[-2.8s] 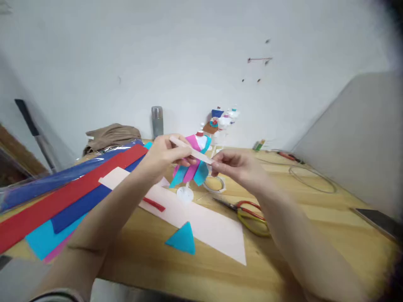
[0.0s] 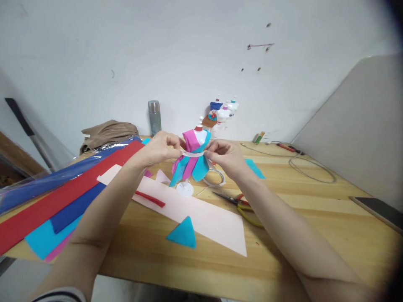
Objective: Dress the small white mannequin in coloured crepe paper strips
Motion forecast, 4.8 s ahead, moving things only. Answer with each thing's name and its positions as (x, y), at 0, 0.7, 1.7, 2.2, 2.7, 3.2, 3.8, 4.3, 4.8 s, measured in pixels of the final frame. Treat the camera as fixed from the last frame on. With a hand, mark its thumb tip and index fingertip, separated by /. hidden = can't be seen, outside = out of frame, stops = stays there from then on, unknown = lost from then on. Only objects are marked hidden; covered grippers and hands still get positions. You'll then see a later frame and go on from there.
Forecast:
small white mannequin in pink and turquoise paper dress: (195, 152) (193, 152) (194, 152) (194, 154) (194, 154) (196, 155) (196, 157) (195, 159) (195, 175)
narrow pale pink paper strip: (194, 154) (193, 156) (193, 154) (193, 157) (194, 157) (194, 158) (196, 161) (194, 164) (216, 196)
left hand: (184, 155)/(176, 158) (185, 153)/(177, 155) (184, 154)/(179, 155) (184, 155)/(185, 155) (186, 153)/(188, 153) (188, 154)/(188, 152) (190, 157)/(191, 155) (194, 157)/(190, 153) (201, 173)/(188, 169)
right hand: (203, 154)/(210, 156) (200, 152)/(206, 153) (201, 150)/(207, 150) (202, 150)/(204, 150) (202, 149)/(204, 148) (195, 153)/(197, 147) (196, 157)/(201, 149) (195, 157)/(195, 152) (198, 168)/(204, 169)

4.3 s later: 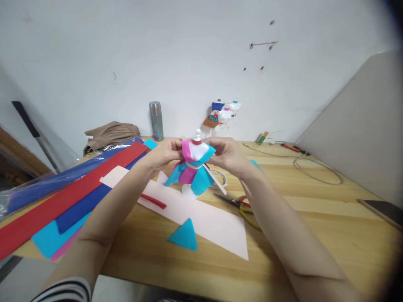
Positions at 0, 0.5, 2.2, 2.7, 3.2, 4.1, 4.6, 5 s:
small white mannequin in pink and turquoise paper dress: (195, 162) (194, 179) (201, 165) (202, 164) (201, 157) (200, 159) (201, 158) (197, 153)
narrow pale pink paper strip: (194, 167) (216, 200) (199, 148) (199, 150) (198, 164) (198, 167) (198, 166) (195, 160)
left hand: (195, 160)/(191, 156) (200, 177)/(188, 172) (204, 162)/(193, 163) (199, 158)/(194, 159) (197, 153)/(195, 154) (202, 155)/(191, 156) (207, 154)/(187, 156) (199, 150)/(185, 152)
right hand: (195, 160)/(196, 155) (199, 172)/(204, 173) (198, 146)/(205, 149) unknown

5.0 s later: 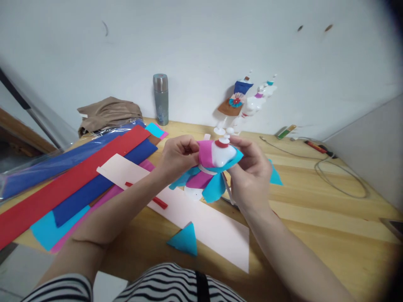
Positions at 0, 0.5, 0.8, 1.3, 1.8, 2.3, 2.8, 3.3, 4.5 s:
small white mannequin in pink and turquoise paper dress: (212, 162) (209, 158) (210, 159) (211, 156) (231, 144) (238, 140) (213, 144) (195, 146) (192, 147)
narrow pale pink paper strip: (208, 171) (204, 167) (204, 167) (195, 152) (209, 143) (217, 138) (210, 142) (205, 144) (199, 155)
left hand: (215, 158)/(195, 156) (207, 152)/(193, 153) (205, 152)/(194, 152) (191, 151)/(185, 149) (203, 163)/(212, 174) (212, 162)/(229, 152) (206, 152)/(207, 143) (198, 148)/(194, 146) (197, 151)/(183, 150)
right hand: (219, 152)/(227, 141) (205, 168)/(213, 143) (205, 166)/(217, 135) (208, 164)/(209, 154) (221, 152)/(226, 147) (218, 150)/(229, 142) (222, 160)/(223, 134) (211, 168)/(205, 136) (206, 156)/(208, 166)

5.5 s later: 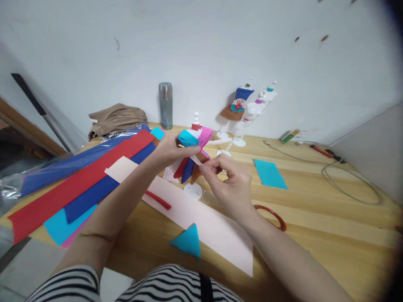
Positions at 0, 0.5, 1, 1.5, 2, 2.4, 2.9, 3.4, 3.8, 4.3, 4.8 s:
small white mannequin in pink and turquoise paper dress: (194, 148) (194, 149) (195, 149) (199, 150) (200, 151) (204, 153) (204, 153) (201, 151) (199, 150) (201, 149) (207, 154)
narrow pale pink paper strip: (196, 161) (189, 165) (186, 170) (219, 152) (224, 152) (184, 161) (189, 156) (183, 149) (184, 149) (187, 149) (191, 150)
left hand: (202, 150)/(184, 152) (206, 154)/(182, 151) (204, 153)/(182, 152) (206, 155)/(199, 150) (203, 157)/(195, 151) (189, 156)/(202, 150) (191, 158)/(185, 161) (183, 151)/(177, 157) (173, 151)/(171, 153) (173, 152)/(173, 160) (180, 152)/(175, 159)
right hand: (203, 164)/(204, 175) (194, 173)/(193, 183) (201, 169)/(197, 173) (210, 153)/(209, 150) (217, 150)/(218, 156) (215, 150)/(212, 151) (215, 151)/(210, 153) (214, 149)/(212, 152) (214, 150)/(211, 152) (211, 151)/(208, 150) (205, 158)/(204, 150)

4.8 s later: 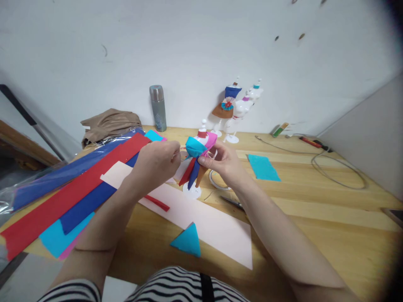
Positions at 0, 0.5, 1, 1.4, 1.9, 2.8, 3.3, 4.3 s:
narrow pale pink paper strip: (183, 151) (182, 147) (180, 150) (179, 150) (179, 154) (184, 153) (212, 154) (187, 150)
left hand: (173, 153)/(168, 161) (167, 149)/(167, 157) (163, 154)/(161, 161) (162, 153)/(160, 159) (181, 158)/(180, 158) (184, 155)/(177, 161) (188, 154)/(181, 160) (183, 153)/(174, 162)
right hand: (197, 158)/(196, 150) (195, 159)/(197, 149) (197, 156)/(198, 151) (197, 156)/(200, 147) (196, 156)/(199, 147) (196, 154)/(199, 145) (196, 155)/(197, 140) (196, 154)/(198, 148)

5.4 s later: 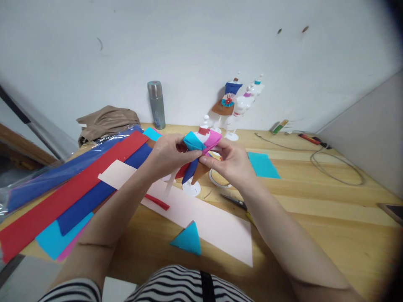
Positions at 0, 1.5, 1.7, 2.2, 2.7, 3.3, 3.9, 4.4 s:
narrow pale pink paper strip: (171, 181) (174, 179) (174, 179) (174, 181) (188, 147) (196, 155) (201, 159) (212, 166)
left hand: (198, 151)/(190, 156) (192, 148)/(184, 155) (194, 149)/(184, 156) (195, 150)/(186, 156) (186, 153)/(177, 161) (190, 159)/(183, 174) (205, 161)/(200, 166) (192, 156)/(191, 157)
right hand: (195, 157)/(195, 144) (207, 154)/(207, 159) (203, 153)/(207, 158) (199, 152)/(205, 148) (203, 151)/(194, 146) (202, 151)/(196, 151) (200, 151)/(195, 152) (198, 151)/(194, 146)

